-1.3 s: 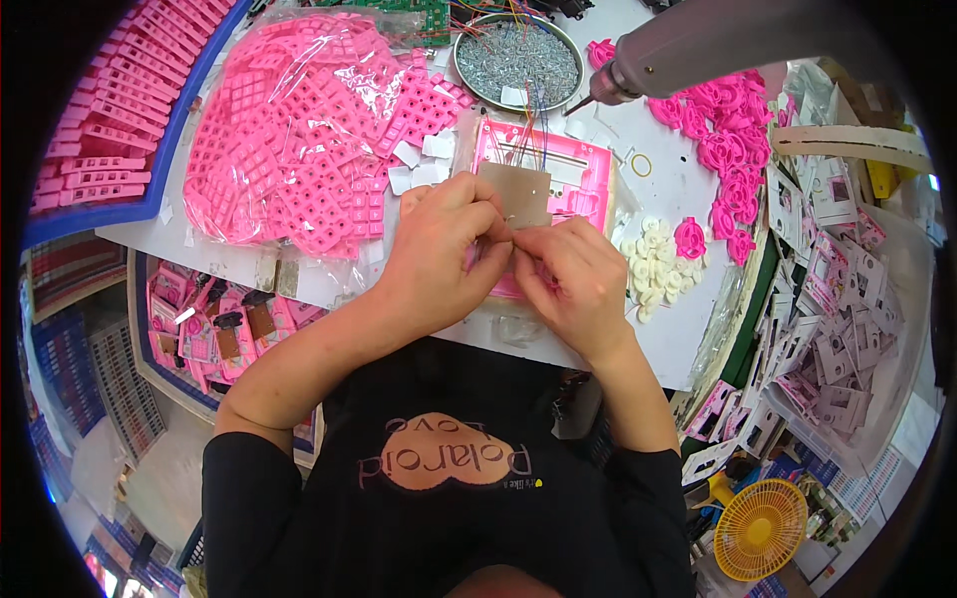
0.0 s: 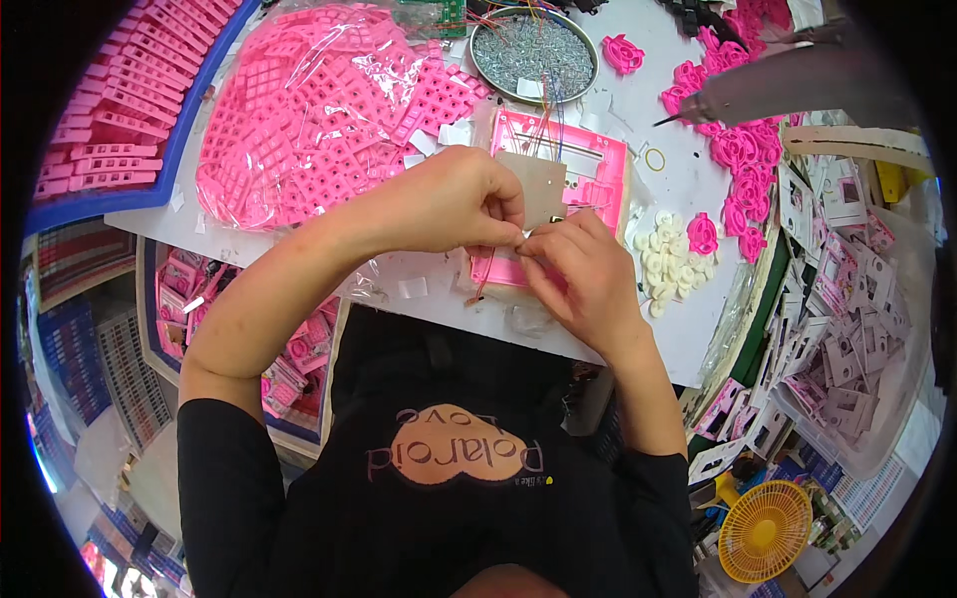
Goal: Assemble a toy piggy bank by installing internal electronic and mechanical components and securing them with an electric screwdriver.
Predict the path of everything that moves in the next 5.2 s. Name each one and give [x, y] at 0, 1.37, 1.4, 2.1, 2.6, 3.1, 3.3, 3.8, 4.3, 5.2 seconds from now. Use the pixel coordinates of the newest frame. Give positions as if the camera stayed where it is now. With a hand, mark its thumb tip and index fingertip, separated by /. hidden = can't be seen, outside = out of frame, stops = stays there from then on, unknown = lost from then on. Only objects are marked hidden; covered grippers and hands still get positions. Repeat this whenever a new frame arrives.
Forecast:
small switch with red wires: [473, 300] [473, 300] [473, 300] [473, 300] [473, 300] [473, 300] [473, 300] [449, 209] [461, 201] [484, 207]
white adhesive backing paper: [526, 235] [517, 231] [515, 231] [509, 223] [505, 216] [505, 216] hidden hidden hidden hidden
left hand: [509, 239]/[504, 229] [501, 238]/[498, 229] [500, 241]/[499, 231] [494, 246]/[491, 236] [467, 198]/[450, 178] [483, 233]/[477, 211] [480, 177]/[473, 143] [442, 205]/[438, 217] [467, 169]/[486, 192] [467, 185]/[488, 207]
right hand: [531, 262]/[537, 251] [521, 261]/[528, 252] [522, 262]/[527, 253] [523, 269]/[523, 262] [535, 284]/[518, 260] [530, 277]/[513, 249] [529, 275]/[513, 246] [537, 283]/[513, 238] [550, 291]/[508, 250] [519, 249]/[531, 251]

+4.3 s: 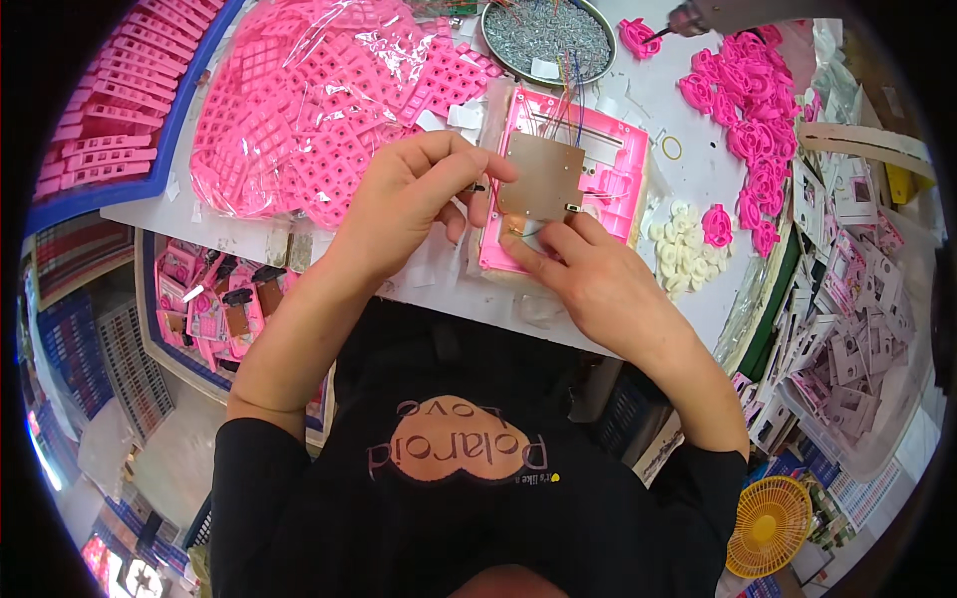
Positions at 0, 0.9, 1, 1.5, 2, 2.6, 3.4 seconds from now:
small switch with red wires: [477, 187] [503, 194] [499, 192] [537, 219] [617, 241] [593, 273] [598, 283]
left hand: [481, 152]/[500, 176] [480, 168]/[502, 192] [480, 169]/[502, 190] [515, 203]/[535, 210] [546, 254]/[561, 229] [535, 281]/[546, 269] [526, 292]/[580, 273]
right hand: [564, 280]/[520, 237] [532, 236]/[544, 239] [535, 235]/[545, 241] [549, 229]/[564, 222] [602, 250]/[615, 242] [590, 272]/[596, 269] [591, 288]/[597, 273]

